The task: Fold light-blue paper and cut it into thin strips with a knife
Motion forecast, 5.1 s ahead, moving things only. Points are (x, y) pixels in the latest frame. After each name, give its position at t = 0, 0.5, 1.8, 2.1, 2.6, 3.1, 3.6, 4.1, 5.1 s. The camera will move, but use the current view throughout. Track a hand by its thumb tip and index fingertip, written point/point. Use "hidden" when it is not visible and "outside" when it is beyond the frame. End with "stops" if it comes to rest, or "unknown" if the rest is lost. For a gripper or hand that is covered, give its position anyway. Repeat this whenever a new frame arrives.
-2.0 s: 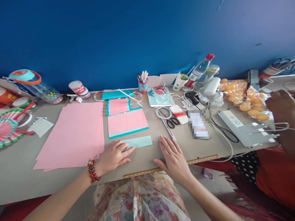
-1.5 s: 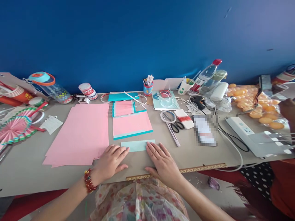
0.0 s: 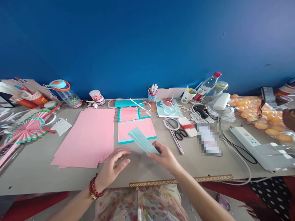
light-blue paper strip: (144, 142) (142, 146) (134, 155) (133, 155) (132, 154) stops
left hand: (129, 158)/(130, 154) (134, 149)/(136, 150) (129, 154)/(129, 157) (129, 153)/(127, 156) (128, 152)/(127, 155) (130, 152)/(127, 154) stops
right hand: (147, 154)/(152, 153) (149, 152)/(145, 143) (140, 155)/(140, 157) (139, 154)/(140, 154) stops

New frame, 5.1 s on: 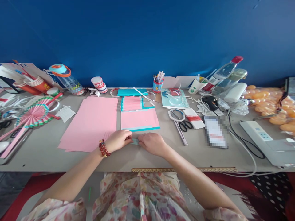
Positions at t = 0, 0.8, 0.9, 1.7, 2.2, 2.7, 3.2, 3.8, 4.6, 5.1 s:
light-blue paper strip: (136, 141) (137, 142) (138, 142) (139, 143) (140, 143) (140, 142) (144, 142) (147, 144) (149, 144) (150, 145)
left hand: (133, 140)/(129, 141) (133, 140)/(130, 142) (133, 140)/(129, 142) (133, 140)/(129, 142) (133, 140)/(129, 142) (132, 140)/(129, 142) (142, 150)/(145, 148) (142, 153)/(149, 147) (145, 153)/(150, 147) (144, 153)/(150, 144)
right hand: (140, 142)/(142, 142) (146, 141)/(148, 143) (148, 142)/(151, 143) (148, 143)/(150, 144) (148, 143)/(150, 144) (148, 144)/(150, 144) (149, 144)/(151, 144) (162, 145)/(161, 146) (161, 145)/(161, 145) (161, 146)/(160, 147)

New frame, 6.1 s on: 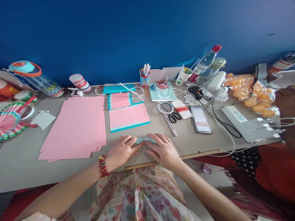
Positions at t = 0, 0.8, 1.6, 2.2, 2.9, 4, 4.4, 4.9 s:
light-blue paper strip: (141, 141) (138, 141) (136, 143) (136, 144) (136, 145) (128, 143) stops
left hand: (137, 150)/(144, 143) (132, 153)/(134, 139) (124, 144)/(126, 143) (125, 146)/(128, 140) (127, 148)/(128, 149) (123, 141)/(122, 144) stops
right hand: (149, 150)/(145, 141) (149, 157)/(147, 141) (151, 145)/(147, 139) (149, 143)/(147, 142) (147, 147)/(144, 148) (135, 143)/(137, 143) stops

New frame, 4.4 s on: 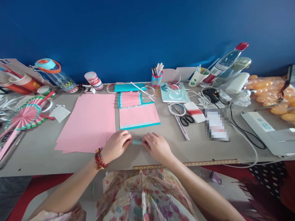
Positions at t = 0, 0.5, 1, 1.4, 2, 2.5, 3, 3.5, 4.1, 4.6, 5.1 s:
light-blue paper strip: (137, 142) (136, 142) (136, 142) (135, 142) (135, 142) (135, 142) (135, 142) (136, 142) (137, 142) (138, 142) (144, 143)
left hand: (132, 140)/(130, 143) (131, 140)/(129, 143) (132, 140)/(129, 142) (130, 139)/(128, 142) (130, 140)/(128, 143) (129, 140)/(128, 143) (129, 140)/(128, 143) (129, 139)/(130, 141) (128, 144)/(139, 143) (127, 152)/(137, 143) (138, 156)/(143, 146)
right hand: (143, 142)/(145, 144) (142, 144)/(145, 143) (141, 143)/(144, 143) (141, 143)/(144, 143) (141, 143)/(144, 143) (141, 143)/(144, 143) (142, 143)/(144, 142) (142, 143)/(144, 141) (142, 143)/(144, 142) (142, 143)/(144, 142) (153, 144)/(153, 145)

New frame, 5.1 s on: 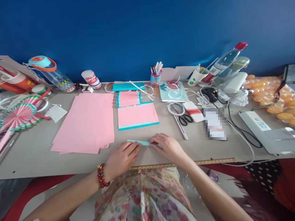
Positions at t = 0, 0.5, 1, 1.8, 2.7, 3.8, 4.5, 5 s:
left hand: (137, 156)/(142, 146) (139, 158)/(143, 145) (139, 160)/(143, 145) (145, 164)/(148, 144) (144, 162)/(148, 145) (144, 162)/(148, 145) (157, 178)/(155, 143) (133, 160)/(130, 139)
right hand: (152, 144)/(152, 145) (155, 143)/(158, 145) (154, 143)/(158, 145) (162, 143)/(162, 145) (161, 143)/(164, 146) (173, 157)/(168, 145) (155, 160)/(155, 142) (155, 159)/(155, 142)

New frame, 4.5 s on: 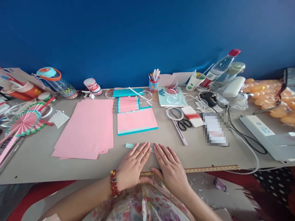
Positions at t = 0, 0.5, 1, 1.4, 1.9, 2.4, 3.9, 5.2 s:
slim pale utility knife: (180, 133) (180, 133) (180, 133) (180, 133) (180, 133) (173, 145) (170, 154) (166, 142)
left hand: (155, 185)/(153, 148) (131, 166)/(128, 144) (136, 169)/(135, 146) (134, 164)/(133, 146) (133, 163)/(134, 146) (147, 150)/(152, 147) (141, 148)/(146, 146) unknown
right hand: (153, 165)/(153, 147) (153, 165)/(153, 147) (157, 165)/(158, 148) (190, 132)/(188, 126) (178, 126)/(179, 126) (180, 149)/(177, 148) (174, 155)/(168, 152) (169, 143)/(164, 141)

